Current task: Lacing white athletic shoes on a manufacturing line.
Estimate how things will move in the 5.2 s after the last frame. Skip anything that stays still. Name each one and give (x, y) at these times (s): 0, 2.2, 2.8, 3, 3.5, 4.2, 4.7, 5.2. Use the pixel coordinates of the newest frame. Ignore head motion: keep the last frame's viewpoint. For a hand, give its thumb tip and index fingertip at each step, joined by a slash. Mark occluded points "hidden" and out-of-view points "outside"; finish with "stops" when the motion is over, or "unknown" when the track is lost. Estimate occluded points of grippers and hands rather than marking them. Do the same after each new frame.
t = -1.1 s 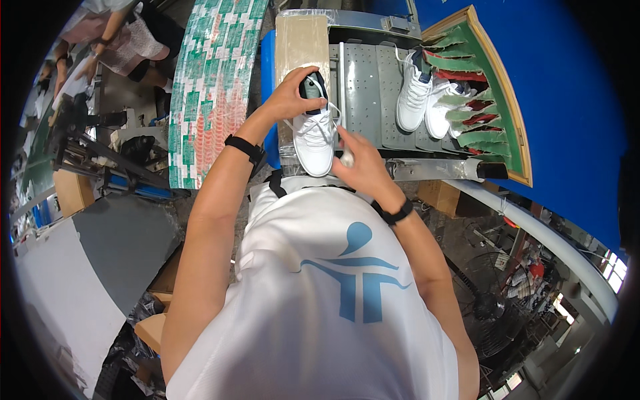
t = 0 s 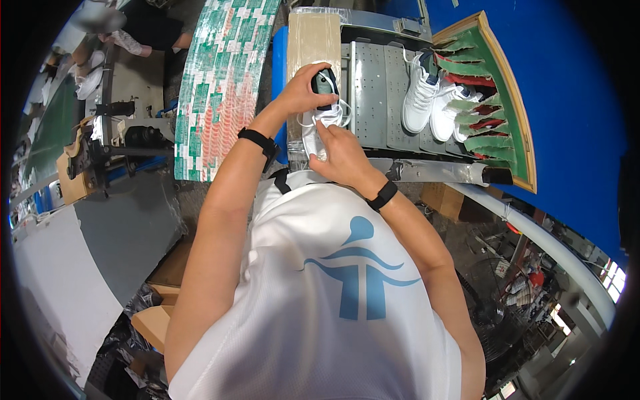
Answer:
white athletic shoe: (320, 118) (216, 88) stops
white athletic shoe: (420, 93) (423, 91) (371, 98) (346, 110) (333, 114) stops
small white-handled lacing hook: hidden (409, 196) (401, 172) (371, 157) (360, 150) (345, 141) (366, 176) (375, 174)
left hand: (335, 100)/(328, 66) (419, 106)/(402, 81) (350, 109)/(334, 89) (340, 128)/(316, 104) (347, 91)/(345, 62) (329, 85)/(318, 63) stops
right hand: (318, 157)/(321, 124) (404, 195)/(414, 175) (396, 177)/(399, 154) (363, 166)/(362, 137) (326, 145)/(331, 114) (336, 142)/(342, 110) (357, 179)/(359, 142) (368, 172)/(370, 142)

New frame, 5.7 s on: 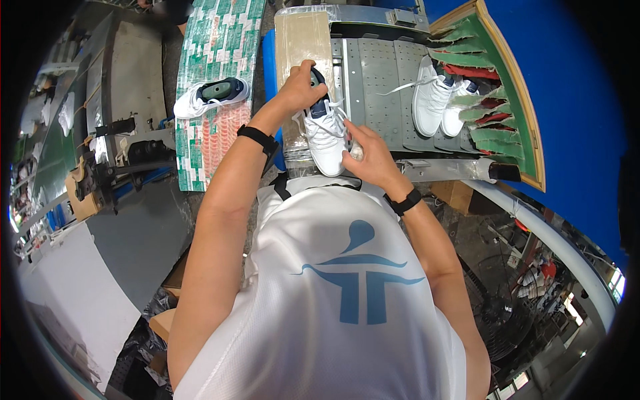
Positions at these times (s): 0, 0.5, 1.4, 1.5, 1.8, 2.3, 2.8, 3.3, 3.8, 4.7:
white athletic shoe: (324, 126) (324, 126) (321, 125) (318, 125) (294, 122) (223, 98) (210, 100) stops
white athletic shoe: (430, 101) (430, 101) (430, 101) (430, 101) (430, 101) (430, 101) (407, 92) (357, 103) (314, 126) (310, 121)
small white-handled lacing hook: (355, 150) (344, 166) (344, 171) (341, 168) (361, 155) (375, 186) (407, 204) (409, 188) (336, 160) hidden
left hand: (323, 87)/(311, 64) (325, 88)/(312, 65) (318, 89)/(308, 63) (315, 89)/(304, 63) (279, 111)/(270, 106) (219, 103)/(214, 74) (421, 96)/(398, 60) (355, 98)/(347, 83) (299, 121)/(291, 119) (315, 82)/(307, 71)
right hand: (344, 152)/(345, 120) (340, 166)/(339, 129) (339, 178)/(332, 144) (337, 176)/(330, 142) (353, 159)/(357, 135) (368, 189)/(378, 164) (401, 204)/(416, 182) (403, 191)/(411, 167) (328, 165)/(326, 129) (307, 155)/(302, 120)

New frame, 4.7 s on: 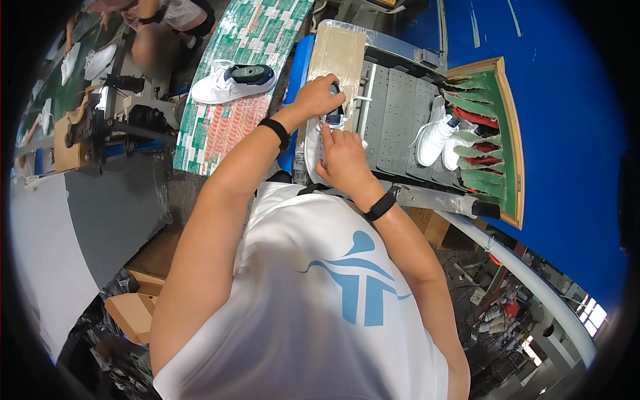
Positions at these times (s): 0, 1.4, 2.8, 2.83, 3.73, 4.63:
small white-handled lacing hook: hidden (353, 168) (365, 189) (366, 187) (356, 156) hidden
left hand: (341, 96)/(335, 83) (319, 121)/(308, 133) (337, 118)/(338, 93) (338, 118)/(338, 93) (339, 118)/(339, 91) (343, 121)/(340, 92)
right hand: (322, 160)/(326, 126) (342, 175)/(344, 144) (359, 193)/(354, 166) (360, 189)/(355, 163) (350, 160)/(349, 137) (328, 170)/(330, 139)

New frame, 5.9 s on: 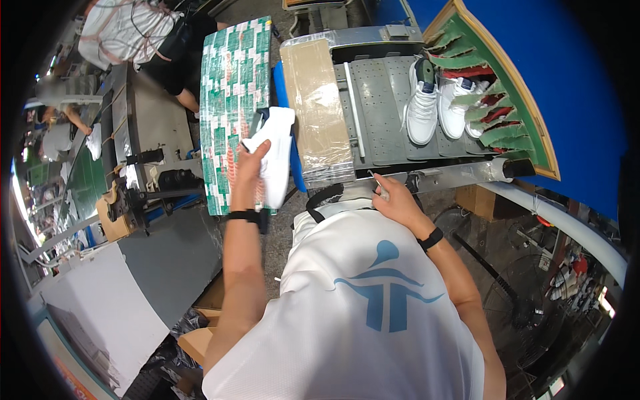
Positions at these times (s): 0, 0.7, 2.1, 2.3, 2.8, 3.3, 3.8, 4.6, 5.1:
white athletic shoe: (272, 152) (238, 138) (238, 138) (238, 138) (238, 138) (238, 138) (238, 138) hidden hidden
white athletic shoe: (422, 104) (418, 101) (326, 144) (325, 145) (327, 146) (321, 148) (321, 145) (330, 148) (332, 144)
small white-handled lacing hook: (381, 191) (436, 206) (333, 161) (344, 182) (367, 189) (351, 156) (355, 159) (356, 160) (381, 182)
left hand: (267, 145)/(263, 138) (423, 105)/(401, 88) (328, 135)/(302, 113) (325, 135)/(301, 113) (329, 134)/(304, 114) (309, 135)/(302, 148) (340, 181)/(331, 189) (329, 103)/(329, 100) (327, 132)/(320, 105)
right hand: (374, 196)/(376, 175) (431, 206)/(438, 186) (325, 170)/(320, 150) (339, 191)/(328, 162) (365, 202)/(346, 176) (347, 162)/(334, 133) (351, 162)/(337, 134) (354, 163)/(343, 133) (376, 186)/(370, 155)

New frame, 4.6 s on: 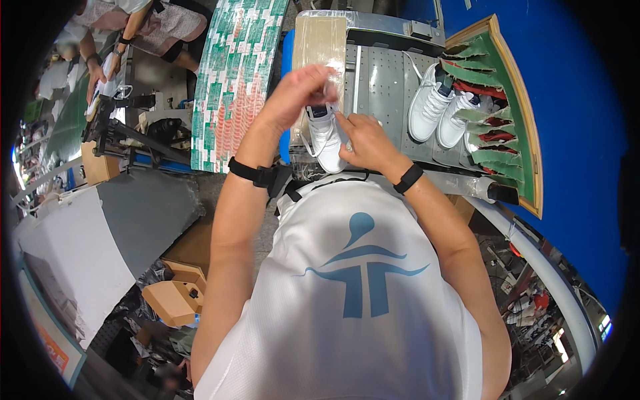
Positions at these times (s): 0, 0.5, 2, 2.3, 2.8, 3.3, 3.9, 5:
white athletic shoe: (324, 128) (332, 133) (330, 165) (326, 161) (337, 170) (334, 166) (314, 153) (329, 153)
small white-handled lacing hook: (347, 145) (366, 173) (349, 140) (348, 139) (346, 137) (351, 171) hidden (347, 176)
left hand: (335, 84)/(335, 81) (325, 111)/(325, 83) (329, 108)/(327, 81) (323, 105)/(321, 80) stops
right hand: (345, 147)/(341, 116) (360, 176)/(362, 144) (343, 147)/(341, 117) (356, 177)/(356, 154) (339, 146)/(339, 118) (348, 173)/(349, 142) (319, 162)/(320, 131) (343, 175)/(337, 145)

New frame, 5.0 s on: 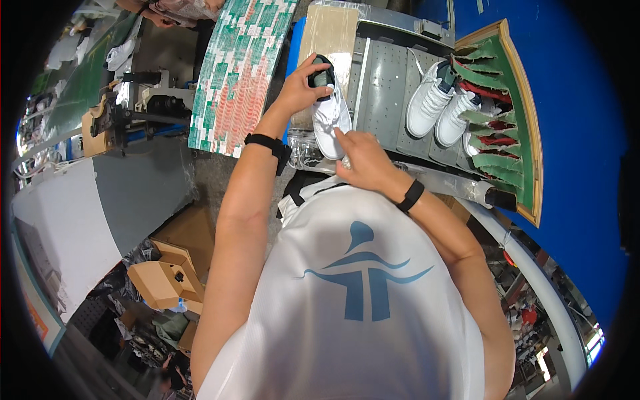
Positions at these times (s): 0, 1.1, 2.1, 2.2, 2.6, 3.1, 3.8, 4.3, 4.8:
white athletic shoe: (329, 112) (286, 62) (85, 70) (85, 70) (85, 70) (85, 70) hidden hidden hidden
white athletic shoe: (429, 102) (429, 102) (399, 87) (373, 86) (322, 106) (318, 104) (320, 108) stops
small white-handled lacing hook: (345, 162) (372, 155) (388, 193) (392, 180) (356, 144) (347, 150) (334, 160) (366, 175) (347, 125)
left hand: (330, 91)/(329, 65) (282, 86)/(266, 66) (400, 77)/(399, 84) (370, 80)/(369, 82) (325, 102)/(298, 82) (253, 89)/(257, 87) (325, 89)/(323, 56) (331, 86)/(323, 55) unknown
right hand: (341, 161)/(339, 130) (364, 154)/(377, 135) (379, 190)/(397, 178) (382, 180)/(398, 166) (347, 147)/(352, 119) (321, 132)/(318, 99) (328, 172)/(320, 151) (358, 178)/(360, 146) (338, 129)/(343, 101)

